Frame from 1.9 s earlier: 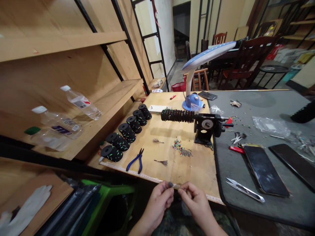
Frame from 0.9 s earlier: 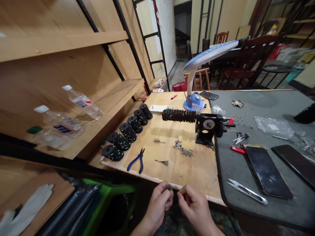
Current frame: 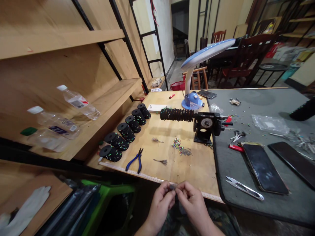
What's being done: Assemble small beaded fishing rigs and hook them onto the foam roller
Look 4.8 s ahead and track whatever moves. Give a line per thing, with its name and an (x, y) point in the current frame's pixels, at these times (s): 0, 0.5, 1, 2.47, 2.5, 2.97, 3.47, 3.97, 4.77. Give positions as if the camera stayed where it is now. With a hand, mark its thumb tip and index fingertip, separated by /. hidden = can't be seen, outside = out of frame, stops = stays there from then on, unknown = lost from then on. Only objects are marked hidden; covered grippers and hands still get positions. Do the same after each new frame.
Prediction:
small white stick with gray head: (172, 187) (172, 186) (172, 185) (173, 187) (173, 187) (173, 187) (170, 188) (168, 180) (153, 170)
left hand: (177, 189)/(174, 194) (177, 187)/(176, 192) (177, 186)/(175, 192) (179, 191)/(176, 193) (179, 191)/(176, 193) (178, 190)/(175, 193) (179, 190)/(178, 192) (173, 180)/(174, 180) (159, 168)/(161, 167)
right hand: (176, 189)/(177, 196) (175, 187)/(178, 191) (176, 186)/(178, 191) (181, 183)/(184, 187) (181, 183)/(184, 187) (180, 182)/(185, 188) (178, 184)/(181, 188) (176, 193)/(180, 197) (184, 184)/(186, 190)

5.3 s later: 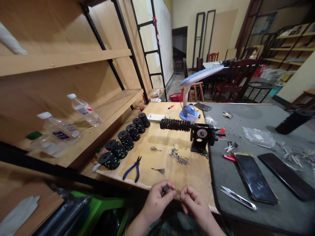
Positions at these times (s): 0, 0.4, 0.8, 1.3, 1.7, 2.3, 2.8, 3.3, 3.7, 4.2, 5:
small white stick with gray head: (165, 189) (167, 188) (174, 188) (168, 180) (154, 168) (153, 162) stops
tiny beaded rig piece on thin line: hidden hidden hidden hidden hidden hidden hidden hidden hidden (192, 166) (185, 176)
left hand: (177, 192)/(175, 191) (178, 188)/(176, 193) (184, 188)/(183, 193) (178, 179)/(177, 181) (160, 165)/(159, 167) (155, 162)/(157, 159) (158, 161)/(160, 157) (205, 160)/(209, 162) (207, 159)/(209, 162) (194, 167)/(192, 166) (180, 174)/(182, 175)
right hand: (180, 191)/(182, 199) (188, 188)/(184, 181) (184, 191)/(178, 184) (190, 185)/(190, 192) (195, 180)/(195, 186) (198, 178)/(198, 183) (199, 177)/(200, 184) (200, 181)/(198, 188) (201, 182)/(198, 189) (202, 181)/(200, 188) (184, 182)/(183, 191)

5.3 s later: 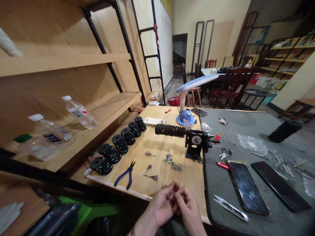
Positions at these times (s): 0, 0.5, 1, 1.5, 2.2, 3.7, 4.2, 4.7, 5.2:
tiny beaded rig piece on thin line: (177, 184) (177, 184) (177, 184) (177, 184) (177, 184) (177, 185) (169, 189) (162, 190) hidden
left hand: (174, 183)/(175, 183) (174, 183)/(175, 184) (174, 183)/(176, 184) (174, 183)/(175, 184) (175, 183)/(176, 185) (175, 186)/(178, 188) (169, 181)/(167, 184) (155, 175)/(152, 177) (138, 167)/(134, 168)
right hand: (176, 190)/(176, 199) (177, 191)/(176, 199) (176, 191)/(176, 199) (176, 192)/(176, 200) (177, 192)/(176, 200) (175, 189)/(175, 194) (171, 188)/(172, 195) (166, 190)/(163, 195) (164, 172)/(159, 171)

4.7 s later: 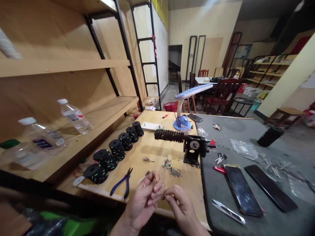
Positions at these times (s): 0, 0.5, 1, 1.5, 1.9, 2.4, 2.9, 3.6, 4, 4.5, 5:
small white stick with gray head: (147, 174) hidden hidden hidden hidden (148, 172) (140, 169) (162, 213) (165, 214) (165, 216) (162, 215)
tiny beaded rig piece on thin line: (164, 195) hidden hidden hidden (162, 185) (163, 186) (163, 184) (174, 204) hidden hidden hidden
left hand: (159, 180)/(155, 182) (146, 171)/(141, 172) (166, 175)/(162, 180) (162, 173)/(159, 178) (162, 184)/(160, 189) (145, 176)/(148, 172) (140, 171)/(143, 171) (169, 214)/(167, 215) (172, 214)/(168, 218) stops
right hand: (167, 196)/(164, 201) (164, 178)/(159, 177) (177, 175)/(172, 170) (160, 180)/(157, 181) (160, 195)/(160, 200) (171, 194)/(170, 201) (172, 197)/(172, 203) (175, 208)/(176, 216) (171, 211)/(171, 221) stops

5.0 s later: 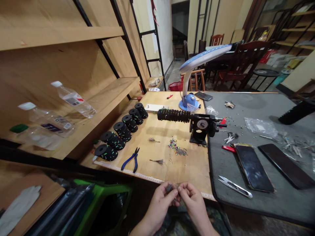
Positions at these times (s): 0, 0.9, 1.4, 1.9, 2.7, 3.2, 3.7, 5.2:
small white stick with gray head: (169, 188) (167, 187) (170, 189) (170, 190) (166, 181) (159, 176) (167, 187) (167, 184)
left hand: (179, 189)/(177, 192) (178, 186)/(174, 190) (178, 190)/(175, 194) (179, 192)/(176, 195) (172, 180)/(174, 182) (164, 173)/(166, 174) (175, 188)/(171, 190) (176, 187)/(173, 185)
right hand: (178, 185)/(179, 192) (176, 190)/(178, 199) (177, 187)/(177, 192) (180, 183)/(181, 189) (176, 188)/(180, 195) (182, 184)/(184, 191) (179, 185)/(178, 189) (180, 185)/(181, 192)

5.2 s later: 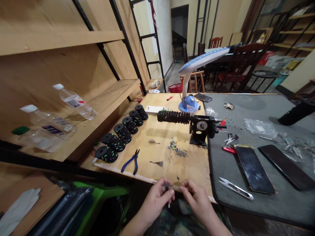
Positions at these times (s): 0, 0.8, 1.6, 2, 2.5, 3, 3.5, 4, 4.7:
small white stick with gray head: (167, 186) (170, 184) (172, 188) (173, 188) (174, 187) (171, 184) (169, 183) (169, 184) (172, 187)
left hand: (176, 189)/(173, 187) (180, 183)/(177, 189) (179, 188)/(174, 189) (180, 189)/(174, 191) (181, 188)/(175, 189) (178, 184)/(175, 187) (177, 184)/(173, 187) (175, 185)/(174, 188) (173, 188)/(175, 191)
right hand: (180, 186)/(182, 194) (178, 192)/(179, 197) (176, 185)/(180, 193) stops

